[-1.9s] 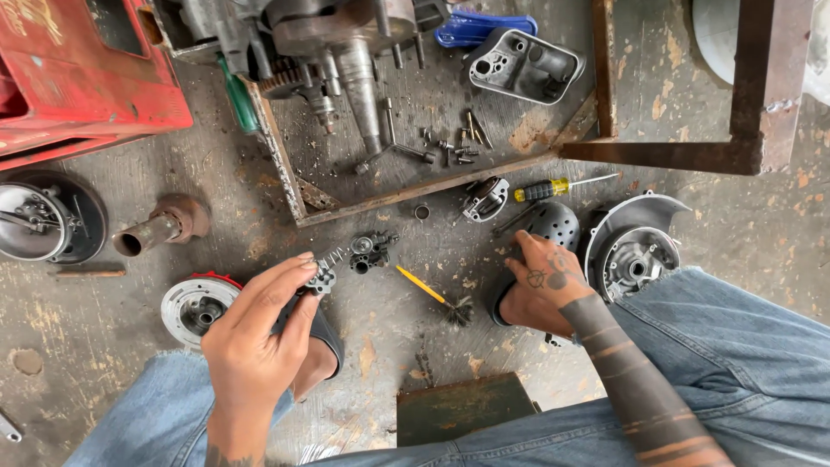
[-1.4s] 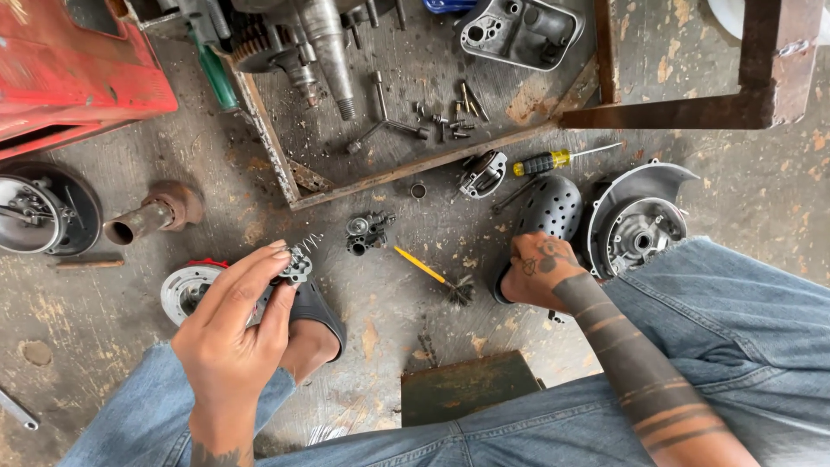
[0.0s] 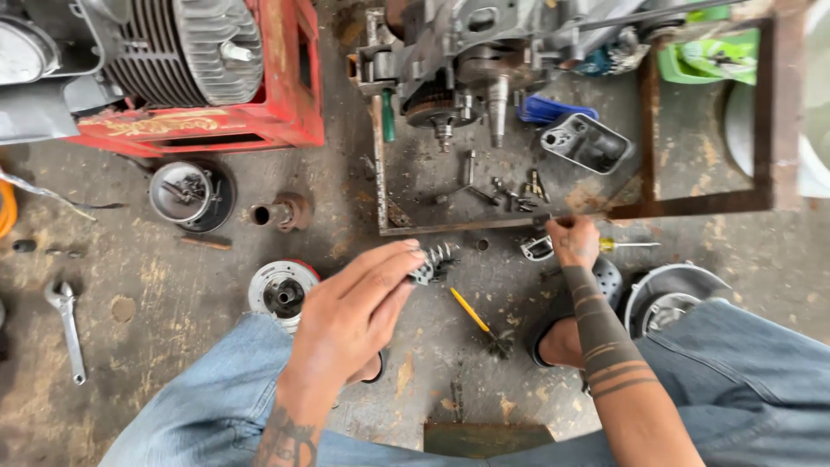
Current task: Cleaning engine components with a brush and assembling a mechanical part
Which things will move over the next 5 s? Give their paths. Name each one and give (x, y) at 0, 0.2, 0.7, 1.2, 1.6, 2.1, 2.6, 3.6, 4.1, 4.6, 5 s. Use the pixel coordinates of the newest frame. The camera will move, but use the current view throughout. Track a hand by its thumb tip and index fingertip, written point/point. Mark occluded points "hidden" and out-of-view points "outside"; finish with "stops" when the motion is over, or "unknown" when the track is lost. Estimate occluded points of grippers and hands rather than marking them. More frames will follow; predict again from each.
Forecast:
small metal carburetor cap with coil spring: (429, 263) (435, 260) (543, 326) (607, 324) (603, 297) (608, 299) (596, 284) (597, 282) (606, 292) (600, 317) (589, 323)
flat dark throttle slide: (543, 222) (566, 178) (640, 238) (638, 243) (647, 238) (658, 242) (654, 239) (651, 245) (659, 250) (650, 282) (644, 291)
left hand: (406, 286)/(417, 258) (407, 280)/(423, 252) (487, 339)/(532, 320) (526, 324)/(585, 319) (524, 307)/(582, 297) (524, 307)/(583, 297) (503, 315)/(568, 288) (512, 312)/(576, 284) (524, 324)/(588, 301) (523, 346)/(575, 332) (522, 359)/(567, 342)
right hand: (552, 224)/(558, 226) (587, 184)/(586, 184) (698, 240)/(710, 235) (687, 241)/(700, 256) (700, 242)/(717, 259) (713, 248)/(735, 273) (698, 254)/(725, 256) (693, 264)/(711, 258) (645, 282)/(691, 205) (615, 319)/(616, 270) (602, 324)/(602, 280)

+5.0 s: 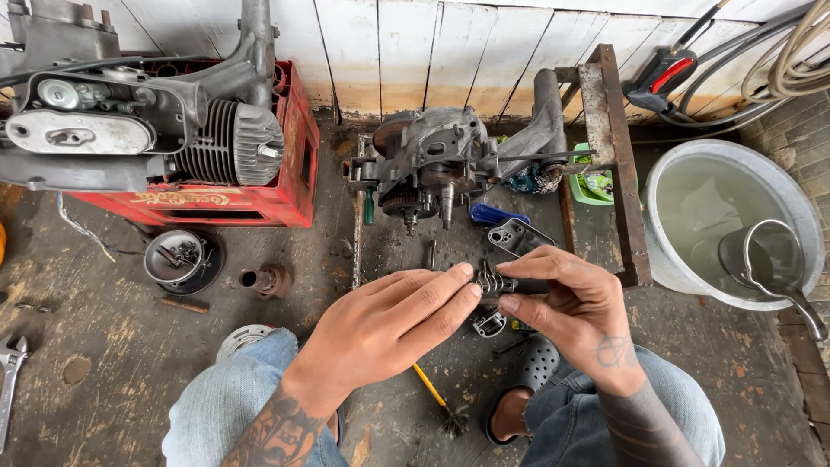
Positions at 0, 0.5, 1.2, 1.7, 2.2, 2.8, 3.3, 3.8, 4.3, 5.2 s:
small metal carburetor cap with coil spring: (485, 283) (484, 288) (483, 289) (479, 285) (470, 285) (451, 271) (401, 326) (439, 351) (437, 358) (452, 360)
flat dark throttle slide: (525, 284) (528, 288) (529, 289) (523, 286) (518, 290) (502, 286) (480, 362) (487, 367) (478, 355) (464, 337)
left hand: (454, 312)/(472, 288) (456, 316)/(472, 292) (453, 314)/(470, 288) (447, 304)/(467, 275) (442, 300)/(458, 272) (424, 290)/(434, 265) (398, 350)/(398, 331) (438, 366)/(437, 350) (428, 370)/(429, 356) (380, 359)/(382, 320)
right hand: (506, 308)/(501, 277) (499, 312)/(501, 282) (499, 315)/(506, 286) (505, 313)/(505, 275) (506, 320)/(500, 272) (493, 310)/(498, 282) (468, 371)/(479, 361) (476, 375)/(482, 366) (468, 363)/(473, 354) (451, 341)/(455, 330)

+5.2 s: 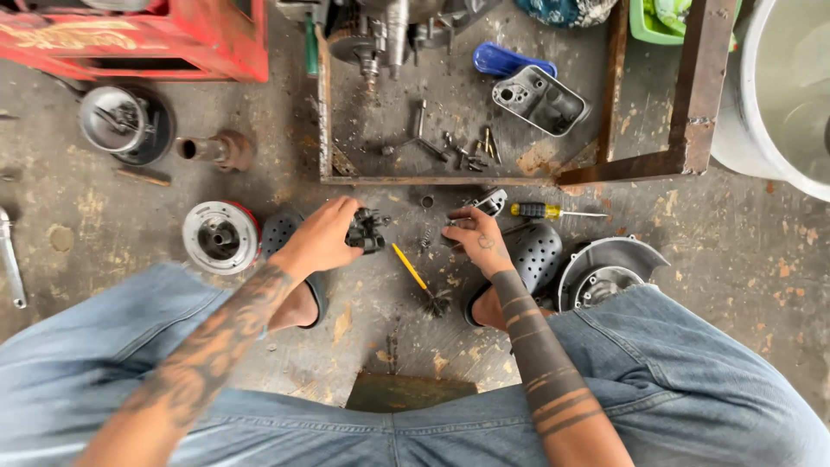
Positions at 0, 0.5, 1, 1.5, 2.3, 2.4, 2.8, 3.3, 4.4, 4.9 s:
flat dark throttle slide: (458, 227) (487, 229) (459, 307) (460, 318) (463, 324) (462, 323) (447, 330) (427, 395) (456, 367) (381, 270)
grey metal carburetor body: (366, 230) (359, 279) (326, 349) (327, 356) (320, 368) (317, 371) (319, 386) (334, 355) (412, 273) (344, 210)
left hand: (357, 252)/(358, 208) (360, 298)/(361, 210) (338, 372)/(312, 269) (336, 377)/(310, 293) (328, 381)/(304, 299) (326, 382)/(299, 301) (323, 398)/(298, 307) (311, 420)/(318, 278) (427, 374)/(333, 183) (367, 260)/(328, 179)
right hand: (441, 232)/(448, 219) (503, 236)/(509, 197) (468, 342)/(496, 287) (466, 352)/(497, 303) (471, 369)/(507, 335) (472, 371)/(508, 336) (451, 367)/(475, 328) (378, 434)/(385, 244) (400, 333)/(488, 233) (417, 339)/(462, 180)

